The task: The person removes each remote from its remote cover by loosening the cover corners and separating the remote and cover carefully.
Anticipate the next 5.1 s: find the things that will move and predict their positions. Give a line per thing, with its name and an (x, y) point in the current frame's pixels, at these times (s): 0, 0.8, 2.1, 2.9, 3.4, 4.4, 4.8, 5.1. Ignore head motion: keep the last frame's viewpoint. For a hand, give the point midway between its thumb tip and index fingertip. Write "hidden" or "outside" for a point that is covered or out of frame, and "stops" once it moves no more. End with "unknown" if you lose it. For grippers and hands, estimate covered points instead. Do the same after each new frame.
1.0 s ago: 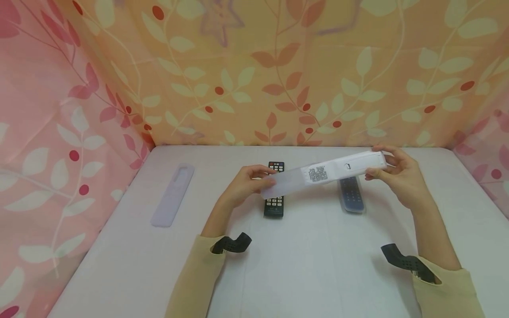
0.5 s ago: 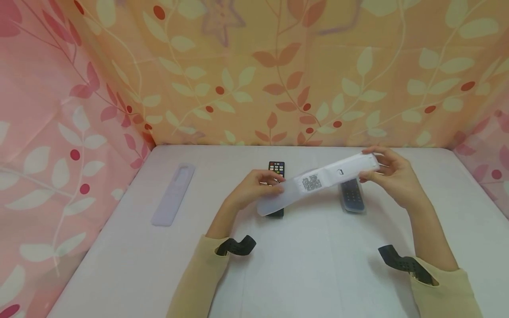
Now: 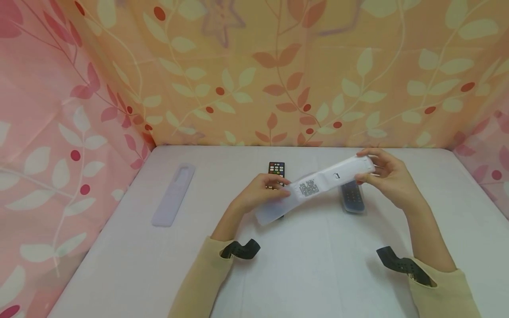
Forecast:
white remote control: (332, 178) (335, 175) (346, 167) (347, 166) (347, 166) (342, 165) (340, 168) (339, 168)
translucent silicone remote cover: (291, 198) (289, 195) (280, 193) (276, 189) (273, 189) (261, 185) (254, 187) (250, 187)
left hand: (289, 191) (286, 188) (279, 184) (276, 181) (274, 180) (259, 177) (252, 178) (248, 179)
right hand: (356, 167) (361, 165) (374, 158) (377, 152) (375, 153) (360, 159) stops

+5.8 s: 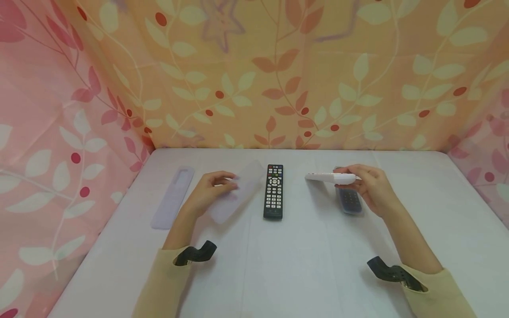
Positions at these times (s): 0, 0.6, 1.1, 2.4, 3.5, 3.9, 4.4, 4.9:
white remote control: (330, 178) (322, 184) (319, 186) (312, 188) (308, 191) stops
translucent silicone remote cover: (237, 192) (227, 194) (218, 195) (209, 198) stops
left hand: (235, 183) (224, 184) (215, 184) (204, 189) (203, 190) (201, 189) (197, 186) (197, 183)
right hand: (343, 170) (331, 183) (327, 182) (318, 193) (313, 199) (314, 200) (314, 199) (318, 196)

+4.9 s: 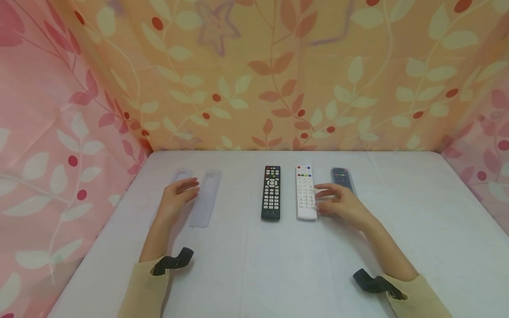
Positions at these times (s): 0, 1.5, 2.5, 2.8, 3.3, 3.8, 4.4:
left hand: (195, 185) (235, 170) (279, 168) (289, 170) (303, 172) (318, 174) (331, 179)
right hand: (315, 197) (339, 180) (353, 173) (357, 171) (362, 171) stops

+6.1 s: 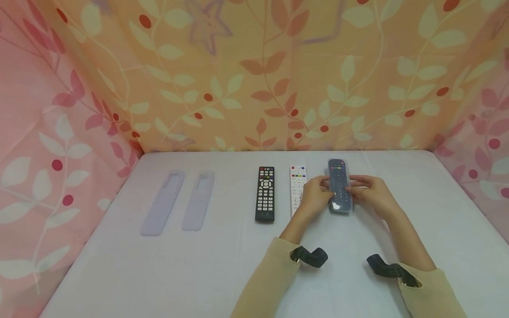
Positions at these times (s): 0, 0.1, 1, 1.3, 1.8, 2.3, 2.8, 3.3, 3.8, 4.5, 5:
rounded black remote control: (340, 185) (339, 184) (341, 180) (341, 178) (344, 175) (345, 175) (347, 177) (346, 184) (342, 186) stops
translucent silicone remote cover: (340, 188) (339, 187) (341, 182) (341, 180) (344, 177) (345, 175) (347, 177) (346, 185) (343, 190) stops
left hand: (333, 185) (332, 185) (333, 182) (332, 178) (333, 176) stops
right hand: (350, 183) (349, 184) (352, 177) (353, 175) (357, 172) (356, 173) (350, 175) (349, 177) (349, 176) (349, 178) (350, 170)

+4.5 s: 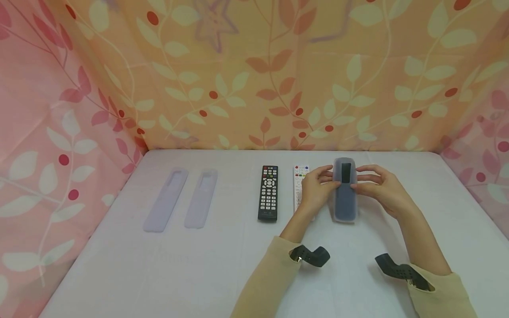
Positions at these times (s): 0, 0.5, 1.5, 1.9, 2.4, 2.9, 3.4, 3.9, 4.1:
left hand: (337, 175) (340, 173) (346, 166) stops
right hand: (354, 178) (354, 171) (357, 168) (356, 169) (355, 170) (359, 170) stops

